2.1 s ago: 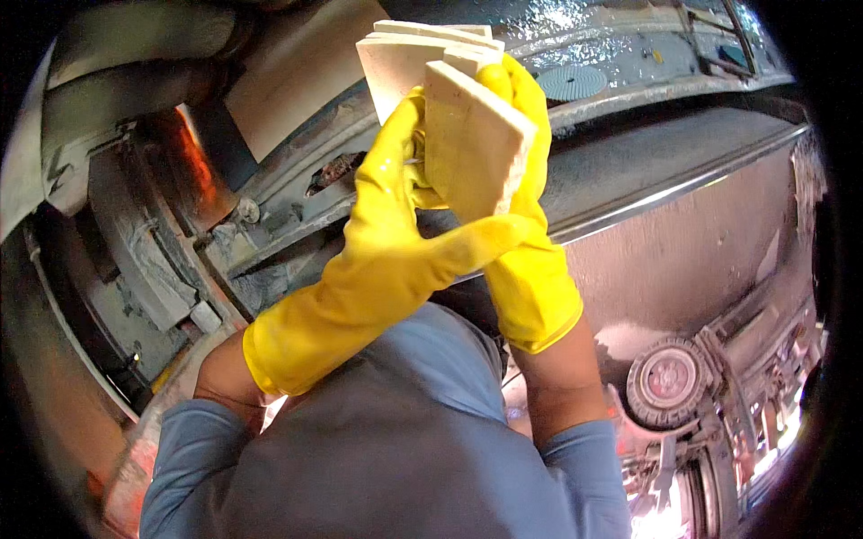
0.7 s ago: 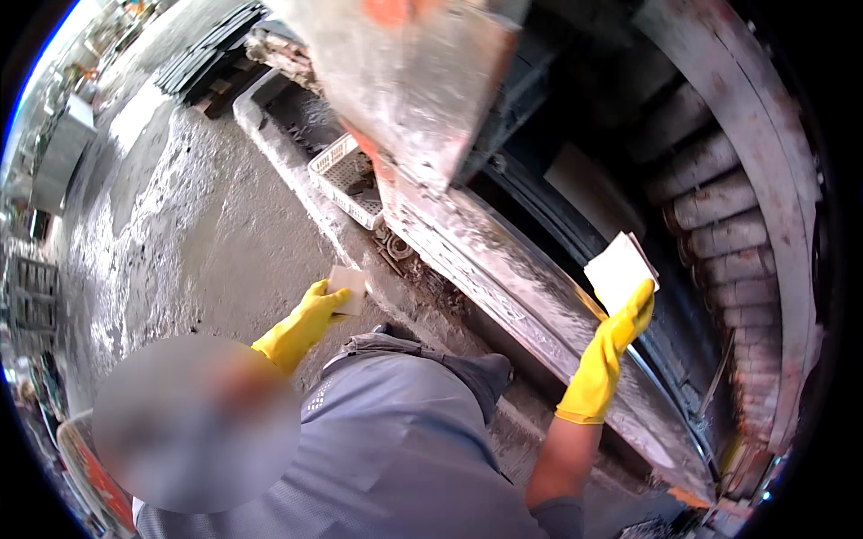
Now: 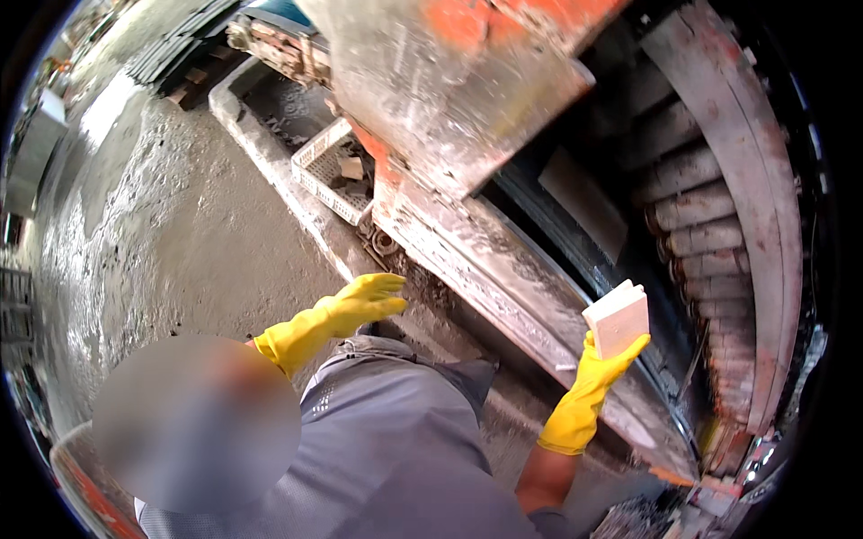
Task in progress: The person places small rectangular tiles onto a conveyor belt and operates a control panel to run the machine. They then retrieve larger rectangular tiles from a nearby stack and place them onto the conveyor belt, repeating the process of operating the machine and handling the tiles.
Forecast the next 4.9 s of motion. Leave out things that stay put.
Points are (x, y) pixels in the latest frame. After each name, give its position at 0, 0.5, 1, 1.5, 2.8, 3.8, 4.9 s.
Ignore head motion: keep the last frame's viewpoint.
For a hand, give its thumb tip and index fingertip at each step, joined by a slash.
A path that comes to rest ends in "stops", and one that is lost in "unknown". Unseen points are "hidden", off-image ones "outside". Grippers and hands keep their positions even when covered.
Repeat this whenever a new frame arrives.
stack of small beige tiles: (618, 321) (625, 314) (624, 281) (597, 297) (605, 332) (615, 403) (612, 410)
small square beige tile: hidden hidden hidden hidden (592, 209) (529, 145) hidden
left hand: (401, 305)/(404, 282) (608, 338)/(663, 275) (625, 298)/(649, 255) (614, 218)/(622, 207) (592, 166)/(591, 223) (526, 124)/(524, 147) (526, 133)/(520, 111)
right hand: (594, 328)/(639, 322) (615, 317)/(650, 305) (639, 288)/(613, 276) (624, 307)/(600, 298) (626, 337)/(615, 337) (643, 411)/(627, 409) (639, 413)/(625, 417)

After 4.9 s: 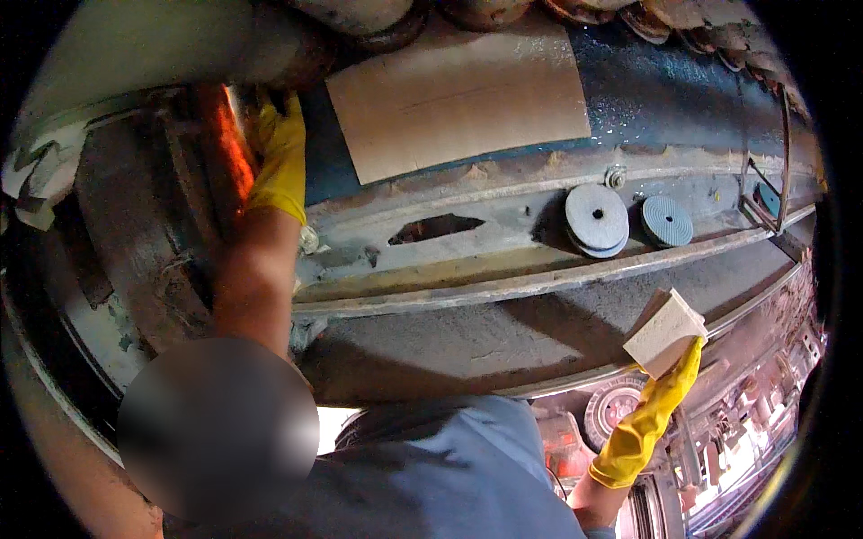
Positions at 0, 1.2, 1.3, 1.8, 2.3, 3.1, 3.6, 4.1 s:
stack of small beige tiles: (665, 334) (666, 336) (665, 337) (662, 333) (659, 328) (654, 325) (640, 326) (546, 288)
small square beige tile: hidden (347, 67) (350, 66) (366, 60) hidden hidden hidden hidden
left hand: (295, 92)/(261, 84) (354, 73)/(337, 48) (359, 71)/(338, 42) (380, 68)/(346, 39) (405, 172)/(367, 122) (455, 164)/(440, 99) (488, 170)/(480, 105) (540, 319)/(543, 250)
right hand: (697, 345)/(690, 329) (696, 351)/(690, 336) (696, 350)/(689, 336) (692, 346)/(688, 331) (690, 344)/(686, 324) (685, 337)/(679, 323) (676, 337)/(669, 322) (584, 281)/(560, 253)

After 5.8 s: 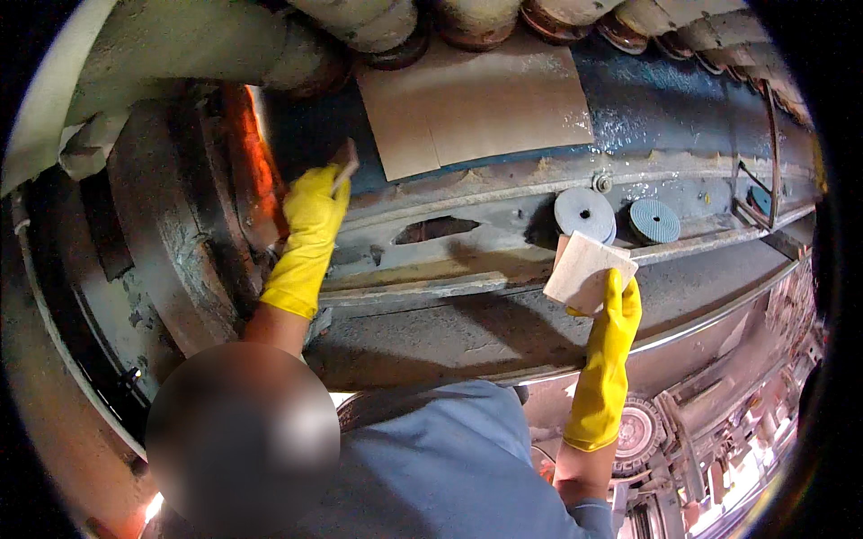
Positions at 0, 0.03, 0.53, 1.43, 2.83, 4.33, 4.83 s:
stack of small beige tiles: (588, 274) (587, 274) (587, 275) (586, 274) (557, 265) (565, 255) (564, 258)
small square beige tile: (347, 164) (348, 165) (360, 176) (344, 152) (383, 156) stops
small square beige tile: hidden hidden hidden hidden (570, 271) (335, 132) (351, 108)
left hand: (346, 183)/(337, 172) (351, 186)/(342, 174) (365, 209)/(337, 152) (362, 176)/(313, 131) (509, 310)/(569, 230) (321, 139)/(326, 137) (340, 126)/(335, 128)
right hand: (617, 276)/(610, 262) (615, 277)/(608, 263) (616, 276)/(609, 265) (610, 276)/(604, 264) (589, 256)/(560, 243) (601, 251)/(589, 250) (601, 254)/(594, 252)

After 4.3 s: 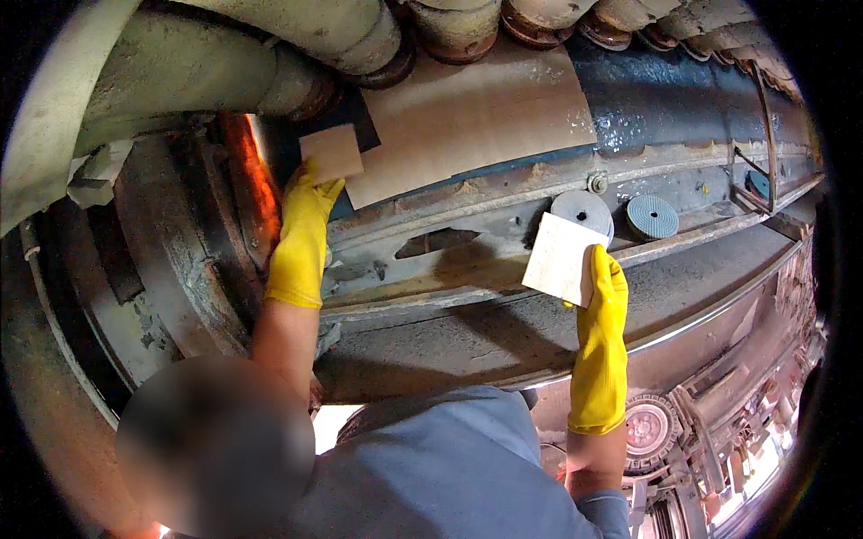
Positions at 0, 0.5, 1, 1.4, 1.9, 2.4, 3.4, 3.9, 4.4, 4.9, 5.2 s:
stack of small beige tiles: (564, 259) (564, 262) (560, 262) (561, 263) (559, 263) (558, 264) (539, 256) (512, 255) (401, 208) (314, 147) (318, 131)
small square beige tile: (332, 152) (346, 127) (321, 138) (340, 130) (356, 126) (365, 126) stops
left hand: (320, 159)/(325, 156) (338, 144)/(333, 146) (317, 159)/(329, 160) (341, 146)/(308, 129) (367, 149)/(340, 126) (392, 198)/(351, 148) (509, 299)/(526, 206) (491, 287)/(511, 214) (341, 202)/(419, 201) (331, 161)/(301, 152) (331, 144)/(299, 124)
right hand: (599, 252)/(587, 252) (600, 255)/(593, 254) (596, 256)/(589, 256) (598, 254)/(589, 255) (597, 254)/(588, 255) (594, 256)/(584, 256) (579, 259)/(561, 247) (566, 259)/(551, 241) (585, 252)/(573, 232) (669, 301)/(684, 276) (664, 312)/(684, 294)

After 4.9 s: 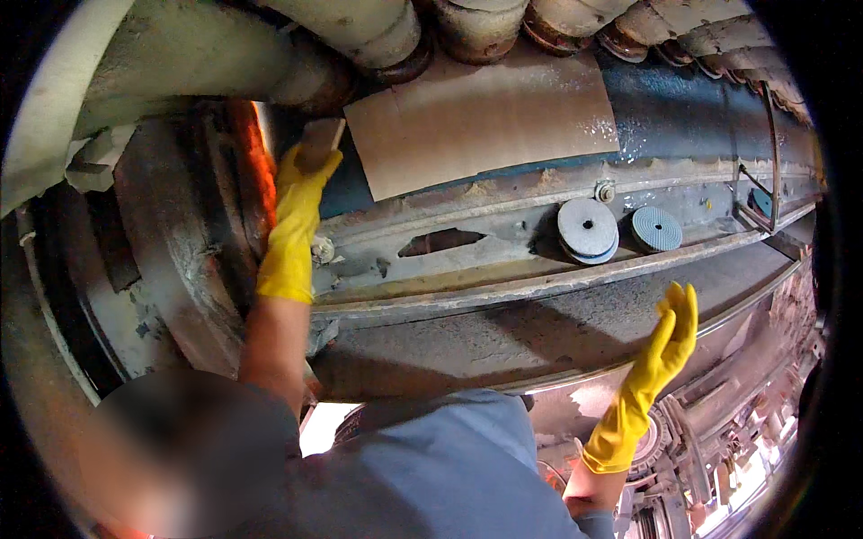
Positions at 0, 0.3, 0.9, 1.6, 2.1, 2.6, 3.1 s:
stack of small beige tiles: (321, 140) (324, 124) (341, 111) (360, 97) hidden hidden hidden
left hand: (337, 156)/(307, 144) (337, 138)/(306, 116) (331, 109)/(306, 94) (364, 103)/(350, 76) (377, 95)/(357, 78) (391, 164)/(364, 125) (404, 176)/(381, 137)
right hand: (670, 312)/(686, 288) (664, 322)/(684, 305) (667, 330)/(682, 310) (670, 325)/(684, 305) (662, 324)/(669, 303) (636, 338)/(645, 311) (642, 334)/(647, 308)

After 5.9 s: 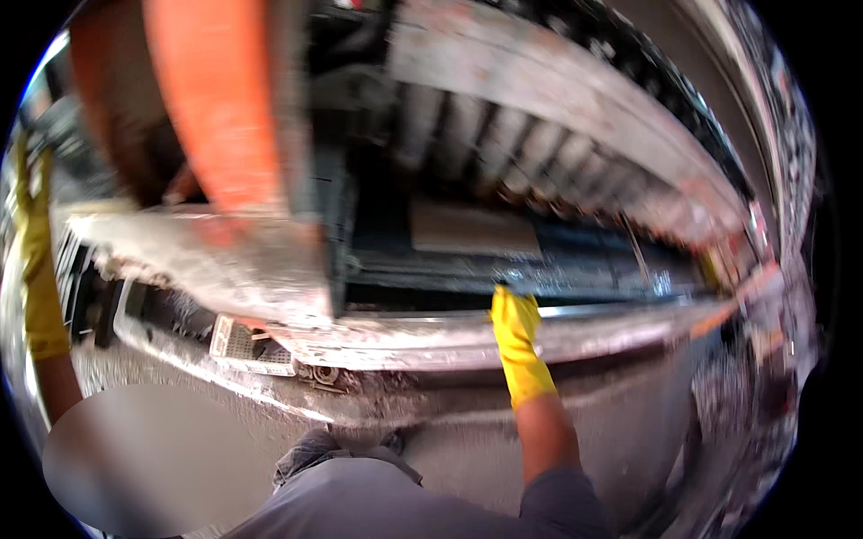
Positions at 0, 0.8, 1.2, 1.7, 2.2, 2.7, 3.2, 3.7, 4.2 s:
right hand: (492, 296)/(493, 294) (66, 250)/(55, 192) unknown

